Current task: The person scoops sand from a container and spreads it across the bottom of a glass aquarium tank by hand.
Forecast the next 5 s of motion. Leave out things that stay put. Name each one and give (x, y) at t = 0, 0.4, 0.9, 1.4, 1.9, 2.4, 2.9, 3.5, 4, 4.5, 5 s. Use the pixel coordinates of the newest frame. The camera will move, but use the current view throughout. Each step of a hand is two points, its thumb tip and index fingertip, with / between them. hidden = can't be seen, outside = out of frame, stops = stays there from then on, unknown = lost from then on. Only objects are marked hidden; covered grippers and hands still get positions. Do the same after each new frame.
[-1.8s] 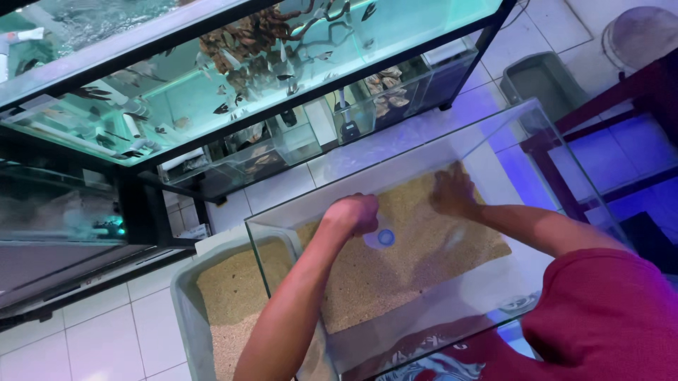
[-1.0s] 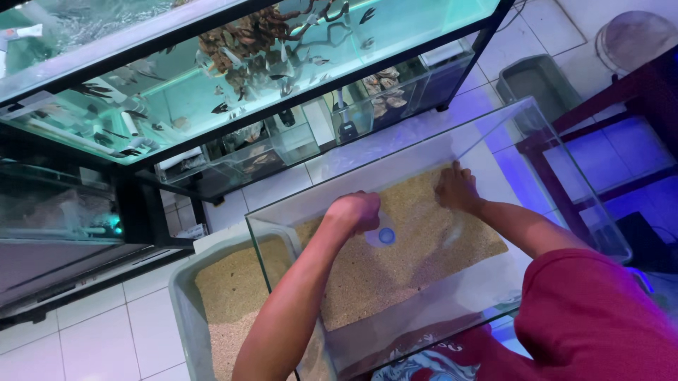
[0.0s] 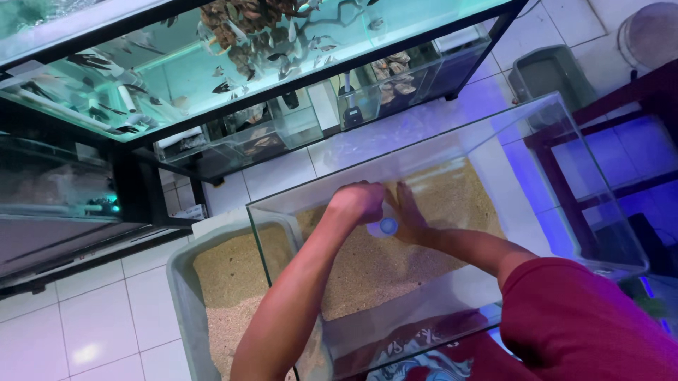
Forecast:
clear plastic scoop with blue cap: (381, 223) (379, 224) (379, 223) (384, 222) (380, 221) (380, 224) (387, 226) (385, 221) (381, 222) (386, 221) (363, 241)
left hand: (379, 212)/(377, 210) (375, 212)/(373, 208) (373, 213)/(370, 207) (374, 213)/(368, 216) (368, 212)/(362, 216) (371, 215)/(362, 220) (383, 221)/(370, 217) (380, 215)/(368, 211) (376, 214)/(368, 210) (370, 212)/(363, 221) (362, 235)/(351, 234)
right hand: (383, 226)/(385, 188) (359, 240)/(362, 239) (337, 299)/(317, 280) (443, 192)/(445, 175) (419, 238)/(420, 234) (472, 198)/(472, 197) (482, 229)/(489, 225) (486, 260)/(471, 260) (451, 211)/(454, 203) (388, 225)/(380, 221) (371, 247)/(367, 230)

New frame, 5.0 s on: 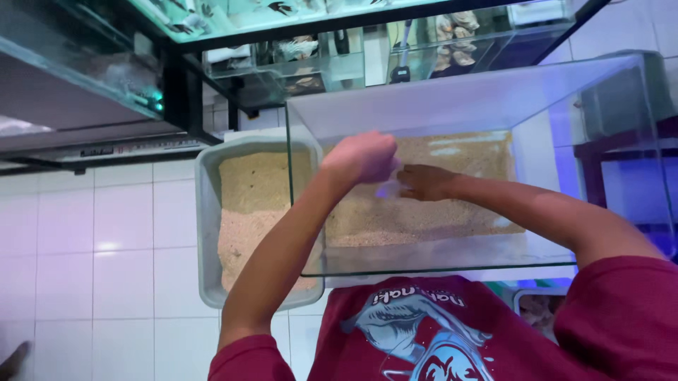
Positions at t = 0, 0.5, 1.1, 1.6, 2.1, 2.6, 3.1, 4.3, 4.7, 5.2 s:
clear plastic scoop with blue cap: (389, 186) (365, 203) (398, 187) (302, 172) (205, 225) (209, 250) (252, 215) hidden (377, 210) (367, 179)
left hand: (396, 166)/(384, 165) (344, 217)/(343, 223) (345, 185)/(339, 158) (231, 195)/(266, 162) (155, 260)/(184, 224) (174, 281)/(192, 246) (181, 245)/(205, 204) (358, 186)/(367, 170) (353, 185)/(359, 165) (278, 162)/(318, 142)
right hand: (395, 193)/(395, 179) (379, 219)/(374, 199) (403, 175)/(425, 193) (295, 149)/(335, 177) (200, 235)/(219, 208) (219, 269)/(214, 231) (254, 219)/(257, 197) (364, 210)/(367, 201) (374, 201)/(383, 204) (371, 166)/(364, 173)

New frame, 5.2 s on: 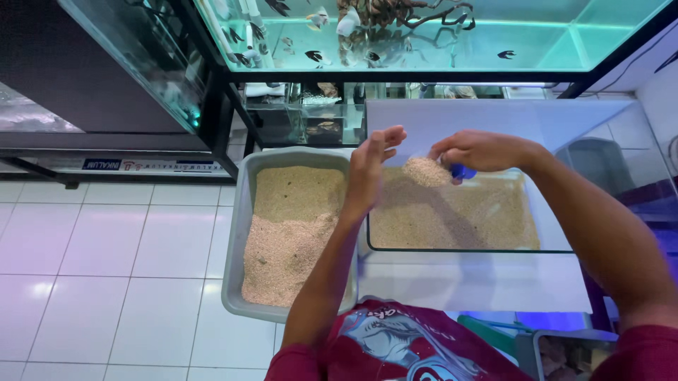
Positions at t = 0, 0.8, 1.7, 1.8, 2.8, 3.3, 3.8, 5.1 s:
clear plastic scoop with blue cap: (432, 171) (275, 207) (402, 137) (431, 149) (426, 237) (427, 175) (313, 175) (375, 158)
left hand: (375, 135)/(402, 130) (235, 214)/(265, 194) (340, 165)/(357, 145) (407, 161)/(416, 145) (427, 185)/(431, 167) (404, 143)/(400, 120) (278, 180)/(291, 156) (344, 151)/(361, 132)
right hand: (441, 157)/(428, 168) (288, 210)/(281, 192) (415, 146)/(410, 125) (438, 157)/(440, 135) (431, 230)/(427, 232) (438, 159)/(428, 168) (325, 170)/(310, 159) (381, 175)/(371, 139)

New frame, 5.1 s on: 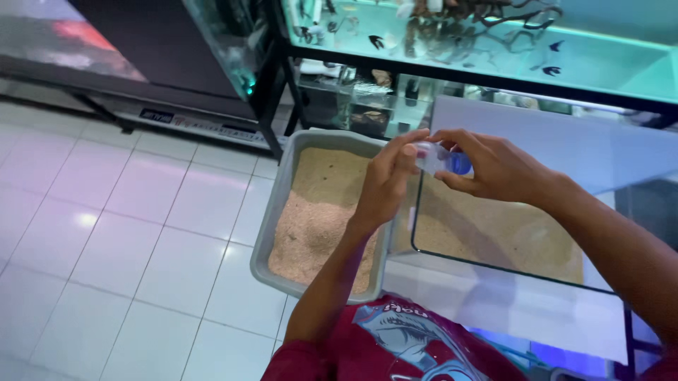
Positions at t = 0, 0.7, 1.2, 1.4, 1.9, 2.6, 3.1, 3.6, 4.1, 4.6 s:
clear plastic scoop with blue cap: (435, 158) (485, 202) (448, 244) (453, 237) (483, 187) (370, 161) (324, 170) (325, 169) (430, 161) (488, 199)
left hand: (410, 145)/(430, 129) (504, 209)/(519, 187) (500, 190)/(510, 171) (497, 175)/(501, 155) (487, 151)/(492, 136) (342, 153)/(354, 135) (298, 173)/(313, 163) (288, 174)/(303, 171) (415, 141)/(424, 137) (503, 180)/(509, 160)
right hand: (438, 177)/(435, 138) (486, 216)/(490, 205) (450, 249)/(449, 244) (457, 232)/(451, 232) (488, 176)/(492, 187) (367, 150)/(364, 157) (325, 179)/(320, 153) (335, 182)/(322, 164) (435, 163)/(425, 143) (484, 211)/(484, 198)

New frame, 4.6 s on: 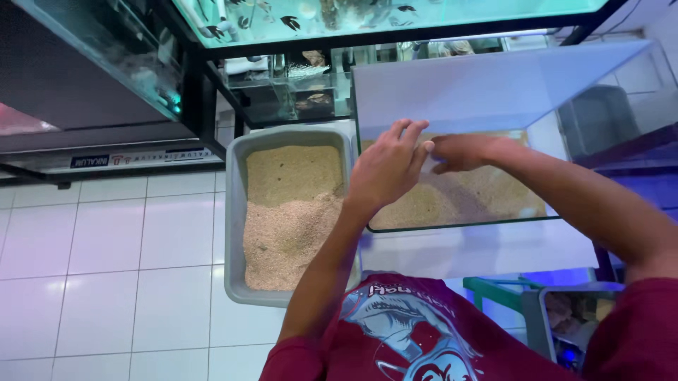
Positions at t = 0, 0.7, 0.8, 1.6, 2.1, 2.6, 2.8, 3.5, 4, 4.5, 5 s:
clear plastic scoop with blue cap: (429, 161) hidden hidden (421, 130) (296, 148) (271, 184) (279, 179) (430, 149) (415, 169) (403, 184) (431, 130)
left hand: (426, 146)/(428, 124) (427, 144)/(419, 129) (427, 143)/(418, 130) (372, 117)/(395, 99) (250, 163)/(275, 132) (216, 201)/(250, 170) (231, 192)/(266, 161) (451, 139)/(457, 123) (439, 132)/(440, 107) (420, 110)/(419, 97) (396, 103)/(407, 94)
right hand: (428, 174)/(426, 161) (385, 220)/(389, 210) (393, 215)/(392, 214) (439, 116)/(420, 123) (313, 140)/(291, 133) (285, 191)/(263, 176) (290, 188)/(275, 171) (421, 167)/(424, 159) (401, 197)/(403, 189) (411, 176)/(409, 184) (447, 108)/(423, 120)

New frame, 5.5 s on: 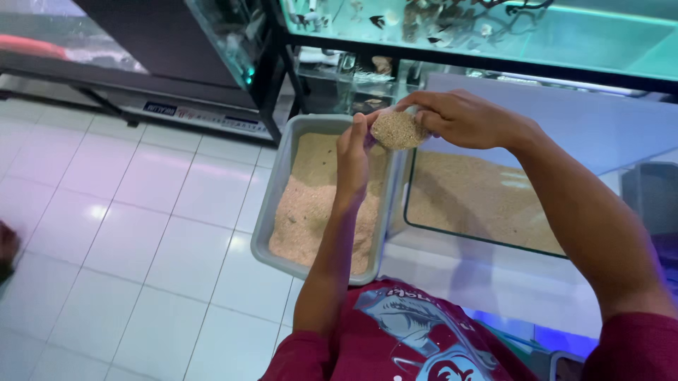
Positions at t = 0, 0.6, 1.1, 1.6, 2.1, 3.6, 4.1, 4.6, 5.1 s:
clear plastic scoop with blue cap: (400, 129) (326, 156) (353, 145) (474, 153) (468, 169) (490, 147) (381, 133) (324, 147) (354, 141)
left hand: (359, 115)/(385, 109) (289, 157)/(312, 147) (313, 138)/(335, 122) (470, 109)/(477, 92) (500, 127)/(505, 106) (454, 101)/(472, 108) (348, 110)/(369, 111) (283, 141)/(302, 135) (315, 122)/(340, 116)
right hand: (419, 112)/(400, 112) (338, 165)/(316, 143) (370, 153)/(347, 137) (491, 149)/(474, 133) (467, 179)/(465, 161) (514, 132)/(487, 136) (399, 124)/(382, 113) (339, 156)/(319, 134) (370, 154)/(354, 129)

